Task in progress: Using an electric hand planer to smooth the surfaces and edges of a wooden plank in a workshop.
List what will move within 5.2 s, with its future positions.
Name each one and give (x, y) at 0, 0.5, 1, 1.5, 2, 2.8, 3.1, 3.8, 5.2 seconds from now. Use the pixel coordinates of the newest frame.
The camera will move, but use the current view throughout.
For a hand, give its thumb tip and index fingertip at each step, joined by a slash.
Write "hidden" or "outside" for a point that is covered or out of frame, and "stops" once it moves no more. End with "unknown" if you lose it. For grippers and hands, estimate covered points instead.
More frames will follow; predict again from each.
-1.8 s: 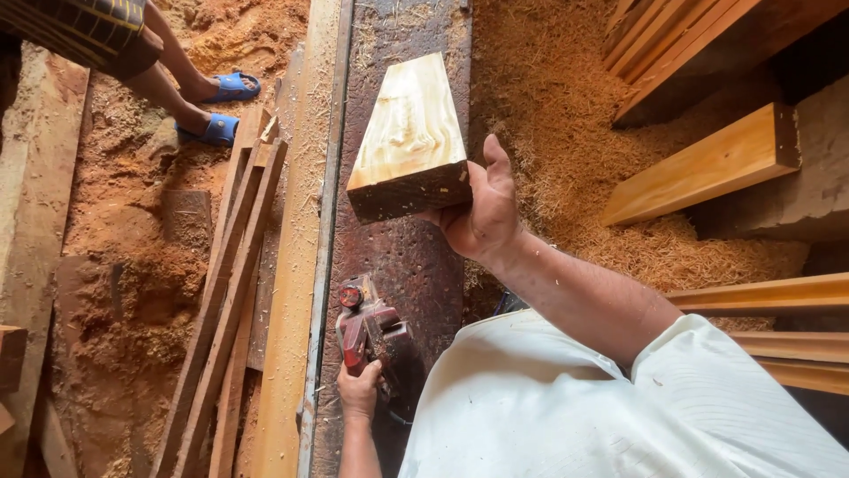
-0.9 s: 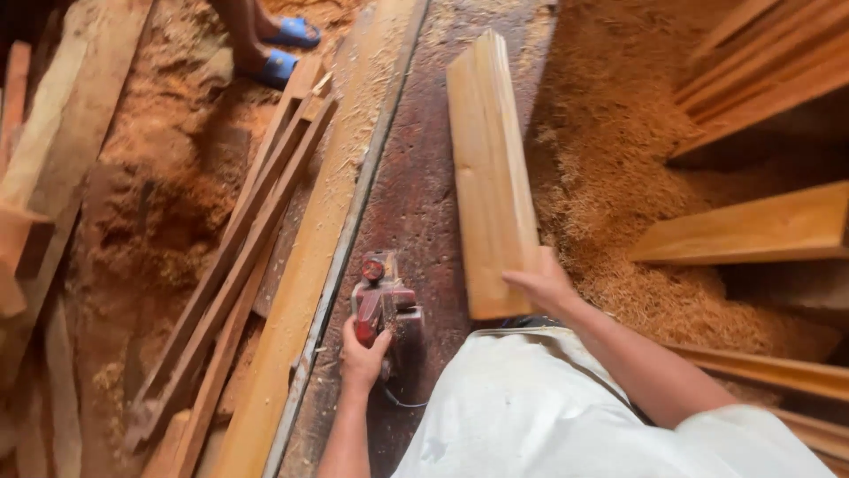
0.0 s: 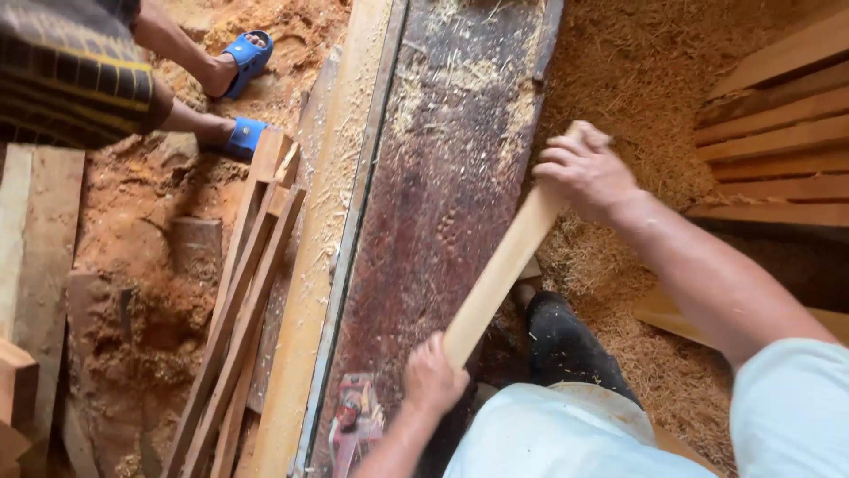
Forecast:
short pale wooden plank: (511, 255) (512, 172) (481, 258) (493, 266) (493, 250) (494, 231) (500, 211) (489, 254) hidden
red electric hand planer: (356, 428) (356, 428) (363, 440) (367, 457) (441, 437) (457, 397) (470, 358) (544, 133) (369, 451)
left hand: (457, 366)/(438, 334) (499, 311)/(470, 282) (344, 466)/(341, 458) (345, 476)/outside outside (434, 462)/(443, 464) (448, 407)/(456, 415) (533, 111)/(541, 153) outside/(373, 476)
right hand: (569, 198)/(536, 171) (490, 197)/(512, 171) (441, 395)/(468, 346) (452, 387)/(484, 335) (463, 364)/(485, 315) (485, 338)/(486, 319) (466, 360)/(481, 322) (462, 374)/(487, 329) unknown

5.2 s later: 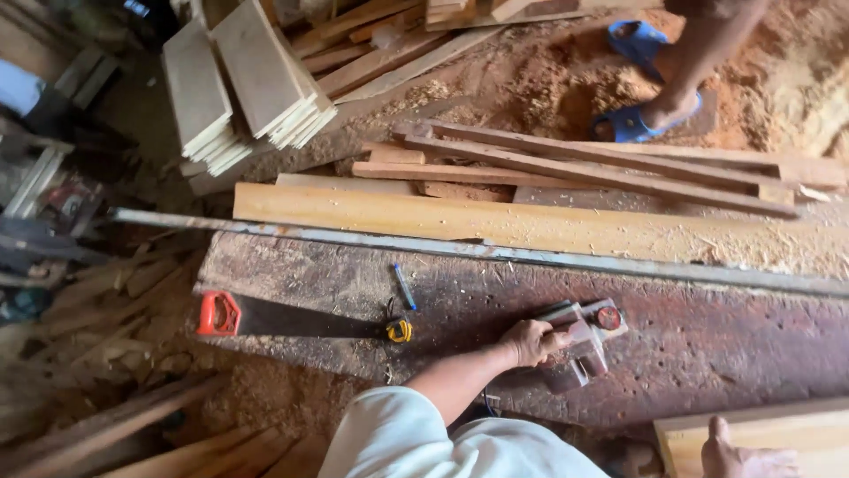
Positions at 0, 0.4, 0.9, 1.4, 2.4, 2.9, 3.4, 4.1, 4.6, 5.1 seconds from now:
short pale wooden plank: hidden (826, 446) (767, 441) (768, 441) (768, 431) (798, 443) outside outside outside outside
red electric hand planer: (573, 343) (581, 346) (628, 433) (647, 434) outside outside (533, 351) stops
left hand: (569, 337)/(555, 351) (568, 340)/(551, 359) (603, 433)/(573, 443) (619, 433)/(595, 440) outside (844, 349)/(806, 363) (514, 331)/(501, 356) (521, 337)/(510, 353) (518, 335)/(506, 350) (512, 326)/(500, 352)

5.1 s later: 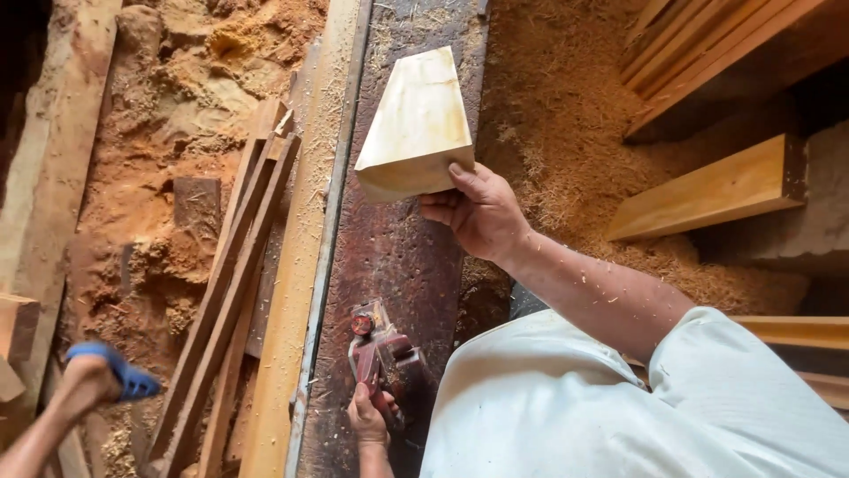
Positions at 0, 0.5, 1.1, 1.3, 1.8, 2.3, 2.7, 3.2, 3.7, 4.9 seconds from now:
short pale wooden plank: (417, 122) (421, 123) (450, 171) (447, 192) (445, 207) (442, 204) (433, 182) (437, 199) (454, 173) (450, 158)
red electric hand planer: (385, 361) (387, 363) (393, 363) (393, 348) (471, 340) (466, 309) (454, 235) (448, 94) (427, 203) (429, 206)
left hand: (358, 385)/(388, 394) (361, 385)/(390, 396) (365, 372)/(392, 389) (373, 355)/(395, 373) (464, 365)/(469, 377) (460, 322)/(466, 333) (446, 227)/(453, 250) (434, 65)/(442, 79) (402, 185)/(422, 215) (408, 196)/(422, 220)
right hand: (453, 167)/(442, 162) (455, 169)/(444, 164) (486, 250)/(486, 264) (476, 260)/(476, 277) (505, 240)/(475, 268) (503, 248)/(475, 274) (483, 276)/(476, 283) (473, 298)/(477, 290) (480, 236)/(478, 237) (467, 248)/(473, 233)

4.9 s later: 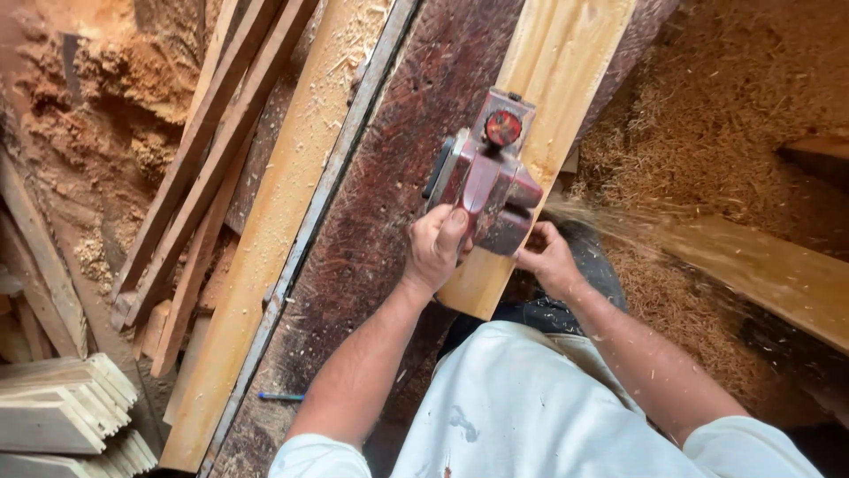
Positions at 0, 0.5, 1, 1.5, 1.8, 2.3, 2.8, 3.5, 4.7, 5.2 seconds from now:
short pale wooden plank: (547, 113) (551, 132) (554, 137) (546, 280) (552, 291) (545, 315) (773, 249) (616, 26) (526, 157) (526, 157)
red electric hand planer: (486, 179) outside (375, 267) (372, 317) (371, 318) (365, 342) (351, 326) (351, 326) (366, 330) (350, 351)
left hand: (463, 211)/(468, 238) outside (340, 298)/(356, 316) (331, 362)/(353, 368) (331, 363)/(353, 368) (352, 367)/(330, 342) (548, 205)/(545, 140) (556, 156)/(530, 139) (365, 371)/(357, 352) (358, 379)/(346, 377)
right hand: (506, 252)/(523, 229) (514, 254)/(525, 234) (529, 281)/(527, 273) outside/(576, 321) outside/(588, 322) outside/(562, 335) outside (568, 107)/(613, 55) (377, 283)/(368, 263) (431, 362)/(444, 326)

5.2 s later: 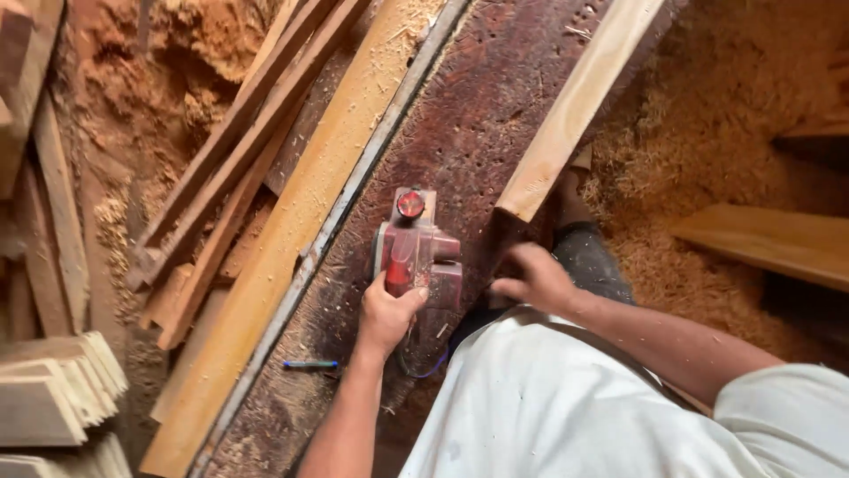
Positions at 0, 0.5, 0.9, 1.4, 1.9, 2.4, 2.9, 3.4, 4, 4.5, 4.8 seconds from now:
short pale wooden plank: (584, 93) (576, 81) (587, 75) (627, 38) (621, 45) outside outside outside outside (642, 21) (627, 48)
red electric hand planer: (417, 259) (509, 235) (522, 210) (573, 141) (625, 63) (632, 55) (658, 22) outside outside (413, 206) (393, 260)
left hand: (423, 289)/(409, 289) (493, 295)/(479, 286) (502, 273)/(490, 265) (548, 200)/(535, 191) (605, 117)/(588, 107) (609, 103)/(593, 94) (631, 65)/(617, 62) outside outside (412, 233)/(405, 226) (388, 285)/(346, 260)
right hand: (490, 286)/(501, 252) (508, 216)/(541, 173) (515, 208)/(519, 177) (511, 211)/(525, 183) (516, 220)/(560, 156) (531, 259)/(529, 219) (543, 223)/(546, 218) (574, 209)/(564, 208) (578, 214)/(546, 201) (548, 145)/(599, 129) (533, 167)/(585, 143)

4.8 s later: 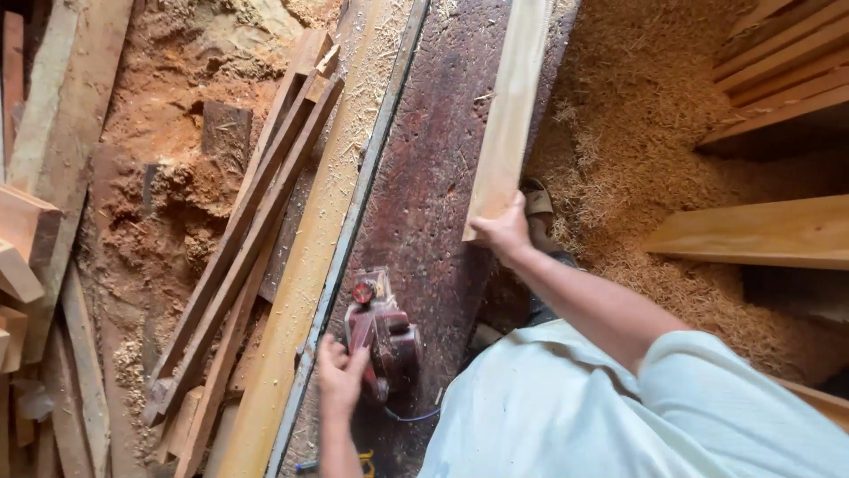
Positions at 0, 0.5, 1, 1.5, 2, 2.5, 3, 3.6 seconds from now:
short pale wooden plank: (509, 113) (555, 124) (530, 131) (508, 231) (521, 171) (533, 178) (538, 175) (546, 172)
blue ballpoint pen: (308, 466) (308, 466) (308, 466) (308, 466) (296, 424) (484, 194) (524, 190) (473, 194)
right hand: (468, 218)/(506, 188) (669, 167)/(560, 143) (623, 177)/(551, 159) (518, 238)/(530, 246) (530, 282)/(543, 266) (542, 302)/(550, 291) (550, 304)/(556, 293) (555, 302)/(560, 287)

